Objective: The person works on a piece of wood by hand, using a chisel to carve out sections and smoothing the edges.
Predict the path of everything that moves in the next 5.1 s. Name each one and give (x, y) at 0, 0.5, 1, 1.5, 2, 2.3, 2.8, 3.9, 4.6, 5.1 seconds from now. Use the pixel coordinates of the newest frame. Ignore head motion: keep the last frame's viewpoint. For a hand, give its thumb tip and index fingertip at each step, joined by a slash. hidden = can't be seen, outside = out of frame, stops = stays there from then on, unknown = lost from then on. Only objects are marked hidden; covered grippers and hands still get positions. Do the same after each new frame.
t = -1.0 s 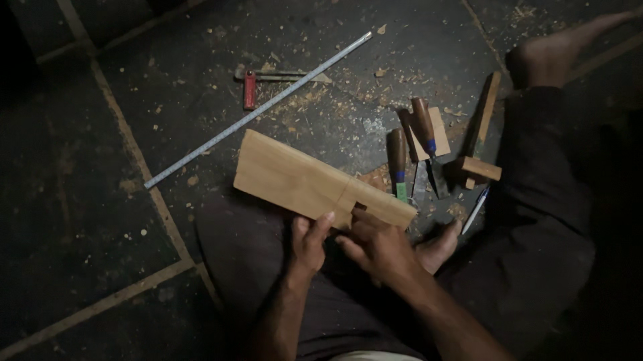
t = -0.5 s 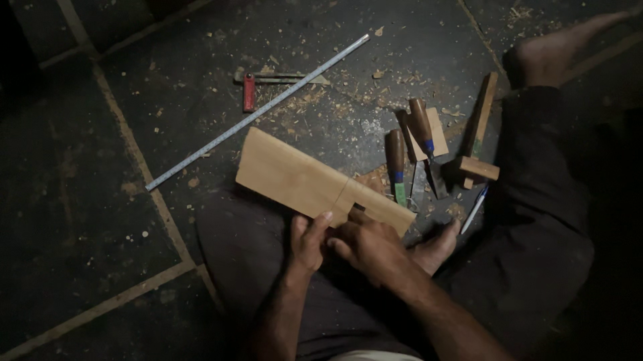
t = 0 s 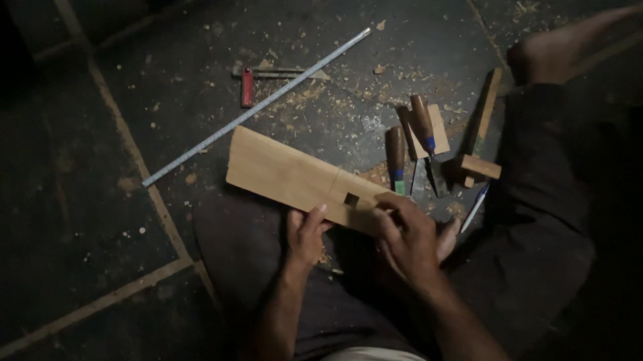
left hand: (322, 206)/(321, 195) (329, 209)/(331, 202) (320, 207)/(320, 193) (302, 207)/(314, 187) (292, 212)/(321, 192) (293, 222)/(323, 193) (297, 213)/(323, 199) (310, 211)/(323, 210) (309, 213)/(331, 206) (291, 208)/(305, 192)
right hand: (376, 216)/(379, 201) (333, 245)/(333, 232) (381, 219)/(384, 219) (385, 222)/(390, 192) (383, 219)/(376, 198) (382, 216)/(369, 198) (387, 213)/(373, 195) (395, 212)/(377, 194) stops

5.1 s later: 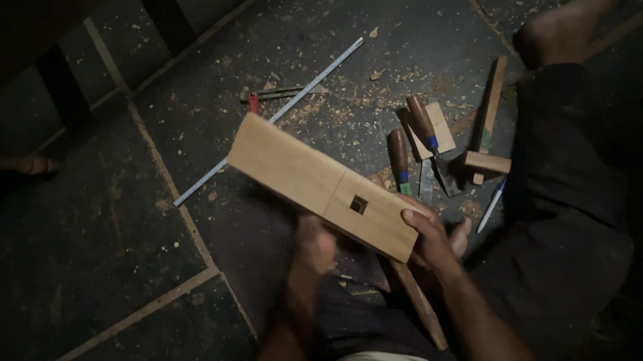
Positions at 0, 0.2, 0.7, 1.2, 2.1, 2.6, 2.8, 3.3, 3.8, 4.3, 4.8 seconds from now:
light wooden board with a square hole: (323, 189) (318, 208) (332, 194) (336, 195) (335, 194) (336, 196) (336, 196) (279, 211) (167, 301) outside outside
left hand: (302, 216)/(317, 199) (254, 222)/(268, 176) (269, 200)/(256, 183) (283, 206)/(257, 184) (282, 203)/(258, 185) (284, 206)/(264, 183) (285, 206)/(267, 182) (221, 232)/(209, 210) (105, 350)/outside outside outside
right hand: (407, 212)/(390, 198) (406, 209)/(387, 204) (428, 193)/(409, 175) (429, 192)/(409, 173) (427, 192)/(414, 173) (429, 196)/(415, 173) (429, 199)/(416, 174) (373, 194)/(358, 176) (267, 232)/(259, 218) (231, 285)/(222, 266) (236, 302)/(227, 289)

